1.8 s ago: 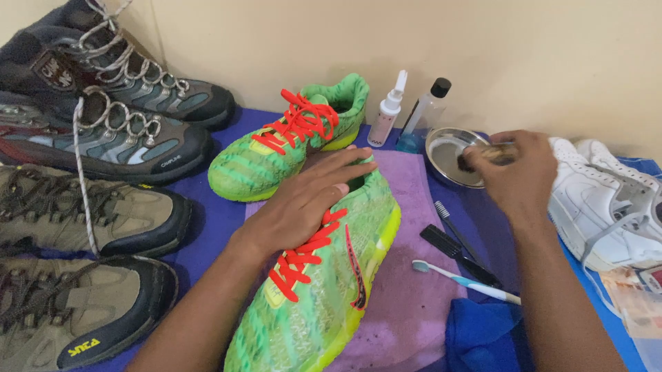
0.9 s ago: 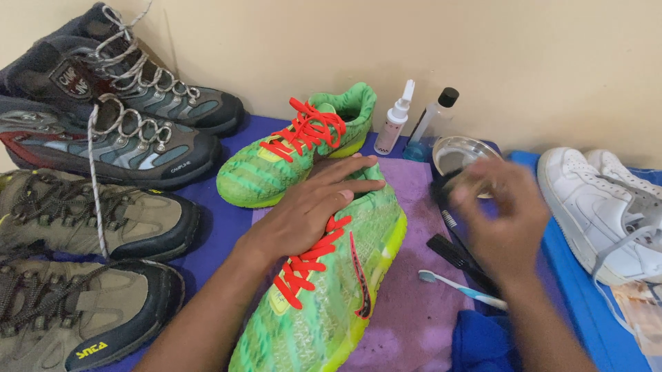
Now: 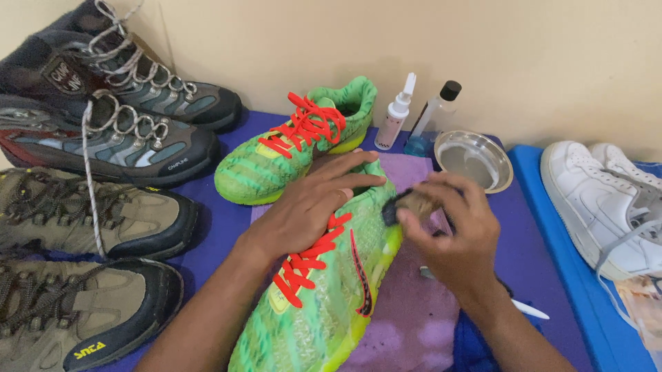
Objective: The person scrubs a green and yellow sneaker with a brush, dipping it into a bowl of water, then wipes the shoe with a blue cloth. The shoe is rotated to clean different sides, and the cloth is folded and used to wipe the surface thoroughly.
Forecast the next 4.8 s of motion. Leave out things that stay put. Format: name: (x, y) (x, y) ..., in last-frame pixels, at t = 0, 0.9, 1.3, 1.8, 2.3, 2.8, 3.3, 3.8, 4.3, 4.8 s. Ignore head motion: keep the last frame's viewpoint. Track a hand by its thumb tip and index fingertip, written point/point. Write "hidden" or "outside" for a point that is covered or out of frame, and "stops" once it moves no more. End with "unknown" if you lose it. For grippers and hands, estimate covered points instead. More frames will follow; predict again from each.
wooden brush with black bristles: (412, 207) (369, 219) (404, 193) (415, 189) (405, 196) (414, 194) (382, 203) (383, 213) (402, 218) (385, 248)
left hand: (345, 191)/(383, 184) (347, 191)/(379, 167) (347, 193)/(380, 167) (348, 193)/(383, 167) (343, 192)/(381, 166) (345, 192)/(381, 166) (345, 190)/(380, 168) (345, 191)/(381, 168) (342, 187)/(381, 173) (347, 189)/(382, 176)
right hand: (404, 210)/(418, 188) (349, 251)/(381, 203) (401, 194)/(418, 174) (407, 182)/(418, 171) (402, 195)/(410, 172) (399, 196)/(413, 176) (360, 211)/(387, 181) (369, 228)/(391, 200) (390, 234)/(403, 206) (369, 258)/(383, 231)

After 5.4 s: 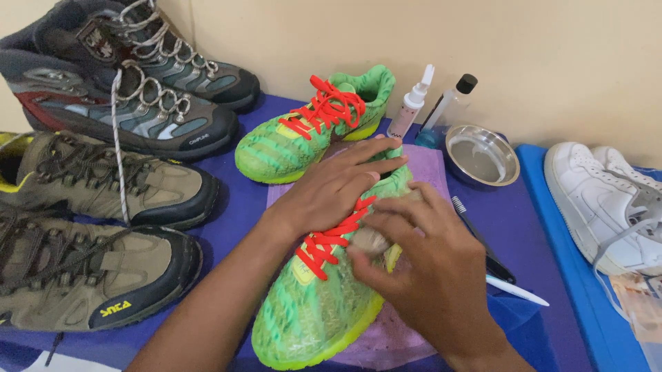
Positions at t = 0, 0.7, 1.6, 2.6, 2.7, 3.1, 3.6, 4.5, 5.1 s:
wooden brush with black bristles: (381, 229) (362, 278) (415, 234) (390, 258) (396, 225) (407, 184) (391, 229) (396, 239) (386, 224)
right hand: (356, 248)/(367, 221) (343, 312)/(346, 271) (406, 251)/(413, 227) (379, 288)/(388, 245) (380, 266)/(392, 223) (376, 220)/(398, 185) (371, 255)/(387, 222) (378, 267)/(385, 239) (352, 253)/(360, 245)

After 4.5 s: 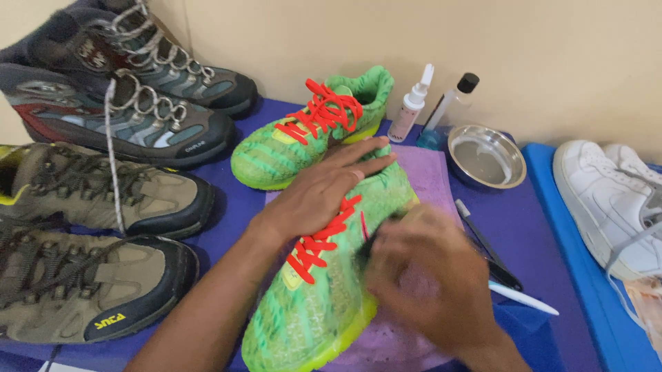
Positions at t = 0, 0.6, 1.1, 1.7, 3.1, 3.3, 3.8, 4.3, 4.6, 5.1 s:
wooden brush with black bristles: (391, 248) (380, 233) (487, 173) (517, 150) (363, 297) (411, 222) (312, 346) (366, 280) (347, 323) (321, 307)
left hand: (358, 171)/(394, 159) (366, 177)/(400, 164) (365, 176)/(400, 165) (363, 172)/(398, 163) (373, 181)/(402, 168) (371, 179)/(403, 166) (375, 182)/(406, 169) (371, 178)/(401, 164) (374, 180)/(405, 167) (369, 177)/(400, 165)
right hand: (373, 276)/(380, 247) (345, 263)/(353, 254) (470, 176)/(483, 155) (496, 148)/(514, 139) (355, 319)/(357, 282) (370, 258)/(382, 246) (305, 350)/(296, 344) (308, 332)/(306, 300) (329, 315)/(335, 281) (298, 327)/(308, 289)

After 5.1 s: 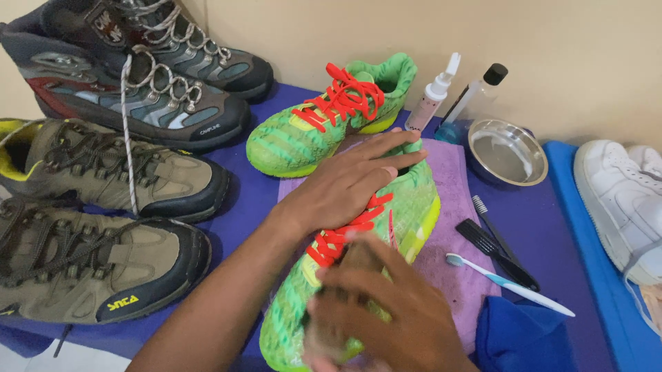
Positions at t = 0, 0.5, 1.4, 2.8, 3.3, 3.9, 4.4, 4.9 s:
green sneaker with red laces: (353, 246) (354, 249) (376, 231) (371, 228) (376, 232) (372, 235) stops
wooden brush with black bristles: (339, 300) (433, 213) (471, 199) (440, 173) (458, 165) (420, 207) (438, 201) (445, 214)
left hand: (393, 169)/(425, 158) (407, 176)/(418, 175) (419, 157)/(412, 174) (406, 150)/(411, 164) (409, 152)/(413, 167) (404, 163)/(432, 150) (408, 165)/(429, 167) (408, 159)/(433, 154)
right hand: (315, 319)/(327, 280) (414, 243)/(466, 190) (458, 217)/(513, 197) (444, 147)/(438, 152) (453, 147)/(456, 153) (385, 219)/(401, 207) (411, 205)/(424, 198) (427, 211)/(434, 207)

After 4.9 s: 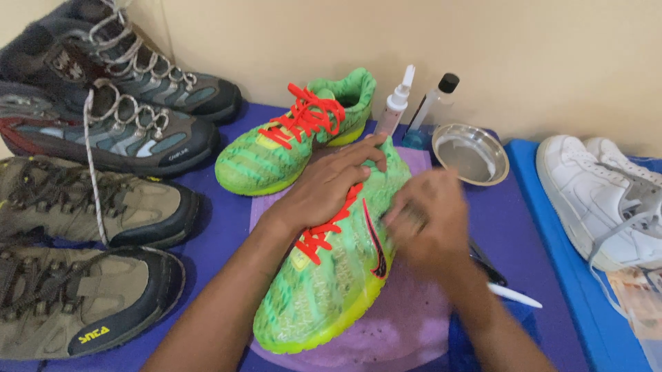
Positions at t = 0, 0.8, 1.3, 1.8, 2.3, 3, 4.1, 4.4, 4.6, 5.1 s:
wooden brush with black bristles: (405, 218) (385, 225) (332, 268) (281, 349) (326, 359) (404, 236) (399, 261) (386, 278) (402, 222) (387, 218)
left hand: (367, 168)/(392, 161) (369, 172)/(394, 177) (369, 170)/(398, 173) (370, 170)/(400, 173) (367, 168)/(394, 174) (366, 168)/(395, 170) (368, 168)/(396, 169) (369, 169)/(397, 173) (372, 171)/(398, 173) (369, 167)/(403, 167)
right hand: (387, 216)/(396, 212) (368, 229)/(375, 221) (296, 277)/(326, 254) (242, 367)/(281, 324) (297, 365)/(322, 337) (397, 234)/(405, 239) (384, 251)/(389, 250) (366, 275)/(367, 276) (381, 227)/(383, 228) (358, 214)/(368, 212)

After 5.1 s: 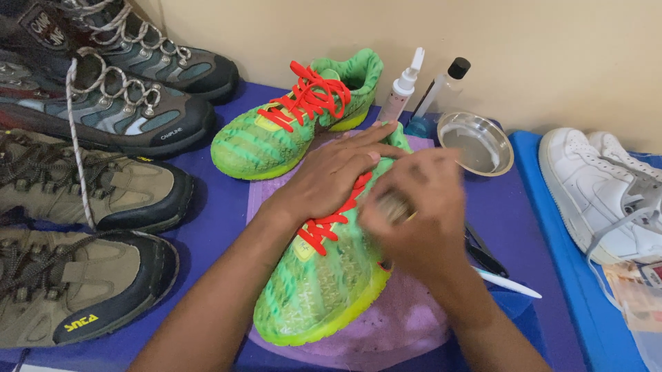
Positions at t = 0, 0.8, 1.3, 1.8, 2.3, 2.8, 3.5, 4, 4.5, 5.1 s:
wooden brush with black bristles: (391, 208) (392, 193) (409, 168) (417, 161) (396, 171) (410, 167) (393, 209) (406, 186) (414, 166) (487, 163)
left hand: (372, 154)/(406, 155) (366, 152)/(400, 137) (373, 162)/(402, 137) (363, 159)/(402, 134) (361, 155)/(396, 122) (358, 162)/(398, 121) (364, 167)/(408, 129) (367, 169)/(406, 131) (374, 169)/(408, 133) (361, 163)/(405, 130)
right hand: (361, 203)/(371, 201) (358, 185)/(378, 178) (389, 154)/(404, 157) (387, 141)/(401, 151) (378, 146)/(388, 153) (408, 146)/(413, 156) (397, 173)/(395, 187) (405, 158)/(401, 174) (427, 143)/(421, 162) (508, 138)/(490, 134)

